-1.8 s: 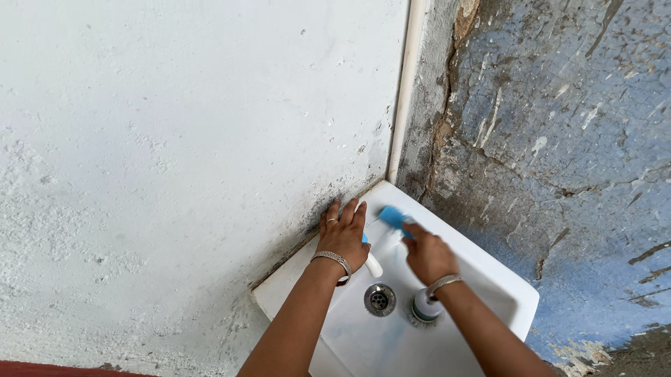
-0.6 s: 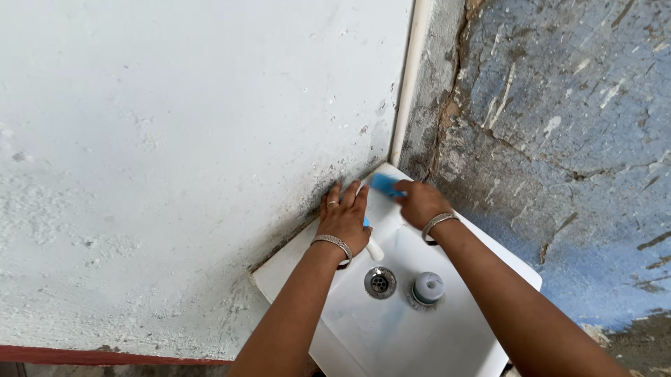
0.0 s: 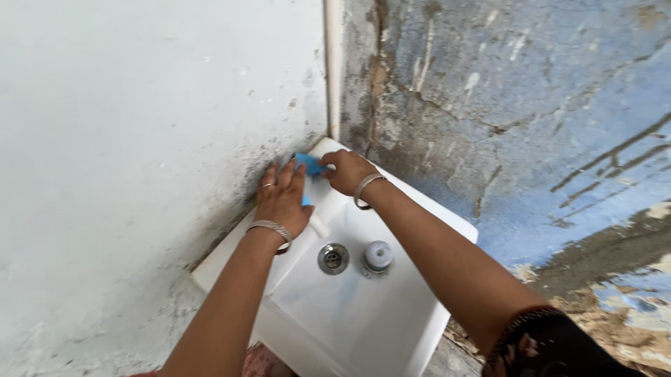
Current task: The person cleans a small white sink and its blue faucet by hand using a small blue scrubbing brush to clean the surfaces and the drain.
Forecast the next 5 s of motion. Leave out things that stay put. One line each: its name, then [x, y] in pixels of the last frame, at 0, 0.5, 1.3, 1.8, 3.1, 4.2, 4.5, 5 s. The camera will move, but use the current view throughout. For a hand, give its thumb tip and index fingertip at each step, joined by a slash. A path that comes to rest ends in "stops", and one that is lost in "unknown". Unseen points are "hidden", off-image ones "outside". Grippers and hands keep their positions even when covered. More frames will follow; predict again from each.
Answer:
small blue scrubbing brush: [311, 165] [335, 150] [339, 159] [326, 190] [239, 229] [274, 223] [264, 226] [278, 235]
left hand: [311, 207]/[301, 164] [306, 212]/[296, 168] [307, 212]/[297, 169] [308, 211]/[300, 168] [171, 262]/[194, 245] [220, 237]/[240, 229] [227, 233]/[246, 225] [268, 244]/[279, 233]
right hand: [322, 183]/[316, 172] [339, 171]/[334, 156] [350, 178]/[348, 162] [347, 206]/[346, 192] [259, 257]/[252, 233] [288, 255]/[288, 229] [278, 260]/[278, 234] [296, 263]/[295, 240]

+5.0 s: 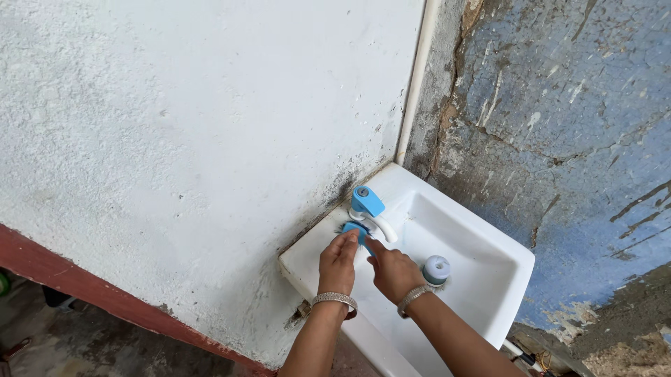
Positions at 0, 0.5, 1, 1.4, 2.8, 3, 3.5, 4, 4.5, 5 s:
small blue scrubbing brush: [358, 235] [357, 252] [305, 245] [355, 322] [324, 295] [356, 325] [376, 334] [390, 321] [413, 331] [434, 326]
left hand: [355, 236]/[361, 232] [334, 250]/[335, 238] [304, 290]/[306, 279] [283, 284]/[292, 272] [271, 260]/[284, 255] [280, 262]/[295, 255] [305, 260]/[317, 258] [340, 261]/[346, 256] [376, 264]/[371, 254] [394, 265]/[389, 259]
right hand: [372, 260]/[370, 242] [373, 272]/[363, 258] [333, 261]/[319, 249] [380, 315]/[359, 315] [339, 289]/[339, 282] [358, 310]/[354, 307] [386, 318]/[375, 316] [415, 319]/[398, 311] [435, 337]/[414, 323] [465, 338]/[445, 326]

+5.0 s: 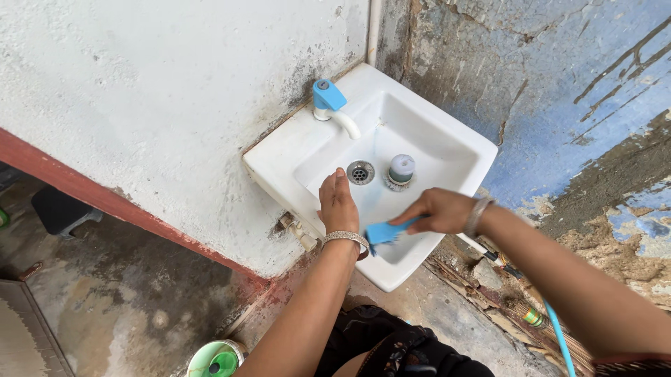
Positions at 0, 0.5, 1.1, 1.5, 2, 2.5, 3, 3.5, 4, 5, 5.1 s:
small blue scrubbing brush: [386, 231] [427, 206] [386, 247] [384, 236] [361, 235] [338, 221] [328, 188] [313, 203] [360, 191] [390, 186] [364, 237]
left hand: [338, 171]/[341, 171] [384, 184]/[386, 188] [361, 197]/[345, 189] [329, 181]/[309, 174] [310, 191]/[283, 170] [300, 187]/[283, 167] [296, 187]/[283, 168] [297, 187]/[283, 165] [292, 189]/[285, 159] [297, 190]/[291, 158] [308, 188]/[299, 161]
right hand: [414, 239]/[397, 231] [453, 221]/[436, 209] [409, 252]/[401, 247] [410, 247]/[409, 245] [380, 231]/[376, 234] [358, 218]/[353, 218] [343, 201]/[336, 198] [333, 211]/[327, 206] [374, 205]/[367, 193] [406, 205]/[402, 195] [391, 224]/[381, 219]

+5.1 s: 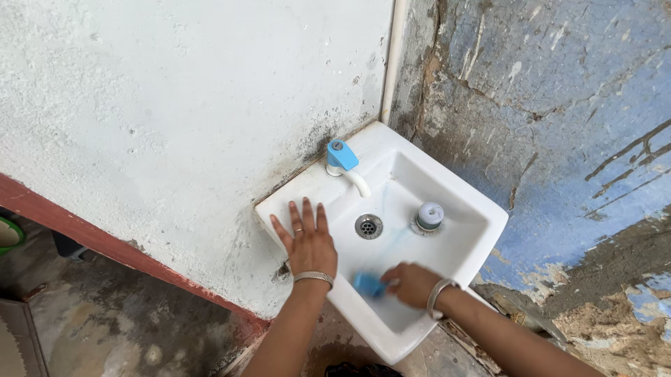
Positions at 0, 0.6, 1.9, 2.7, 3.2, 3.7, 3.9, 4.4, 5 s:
small blue scrubbing brush: [371, 285] [440, 242] [393, 319] [418, 299] [471, 228] [465, 223] [418, 179] [424, 196] [427, 211]
left hand: [319, 232]/[312, 204] [369, 266]/[371, 241] [372, 269]/[373, 243] [409, 248]/[409, 229] [425, 234]/[436, 215] [409, 231]/[406, 211] [411, 219]/[411, 206] [404, 219]/[404, 206] [398, 227]/[399, 212]
right hand: [399, 275]/[389, 267] [455, 257]/[453, 251] [421, 332]/[407, 316] [444, 290]/[433, 282] [497, 226]/[479, 223] [482, 214]/[465, 211] [455, 187]/[431, 184] [450, 194]/[444, 195] [451, 208]/[440, 207]

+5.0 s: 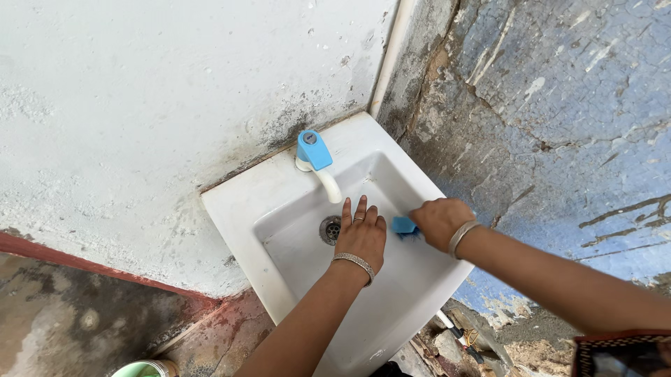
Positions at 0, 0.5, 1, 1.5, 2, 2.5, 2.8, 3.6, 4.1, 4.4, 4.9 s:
small blue scrubbing brush: [406, 225] [457, 243] [439, 248] [375, 175] [375, 183] [362, 184] [373, 142] [342, 139] [316, 150] [322, 150] [324, 163]
round grey-lilac palm scrubber: hidden hidden [384, 242] [367, 246] stops
left hand: [372, 239]/[376, 221] [387, 235]/[391, 221] [372, 239]/[375, 228] [372, 216]/[374, 198] [352, 207]/[347, 179] [338, 201]/[358, 153] [341, 206]/[360, 152] [340, 209]/[350, 147] [343, 207]/[338, 137] [356, 223]/[374, 199] [317, 158]/[307, 135]
right hand: [432, 228]/[421, 223] [482, 230]/[473, 233] [459, 252]/[454, 246] [390, 203]/[386, 187] [385, 209]/[386, 198] [364, 193]/[363, 182] [382, 164]/[381, 152] [364, 162]/[358, 152] [346, 172]/[343, 167] [339, 168]/[333, 158] [336, 175]/[328, 167]

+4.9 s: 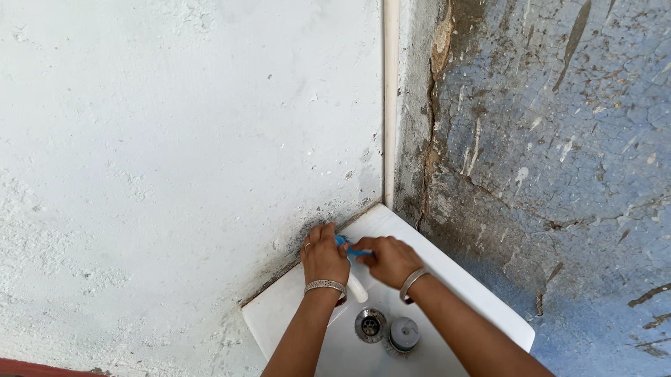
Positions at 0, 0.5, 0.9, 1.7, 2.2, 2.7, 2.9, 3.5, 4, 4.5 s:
small blue scrubbing brush: [350, 249] [361, 228] [355, 231] [352, 253] [352, 233] [369, 217] [367, 219] [352, 253] [358, 228] [388, 210]
right hand: [363, 260]/[355, 252] [378, 243]/[375, 233] [374, 253]/[369, 242] [365, 265]/[359, 256] [371, 250]/[366, 240] [387, 233]/[384, 222] [382, 239]/[377, 228] [365, 266]/[358, 254] [378, 244]/[373, 233] [400, 226]/[399, 215]

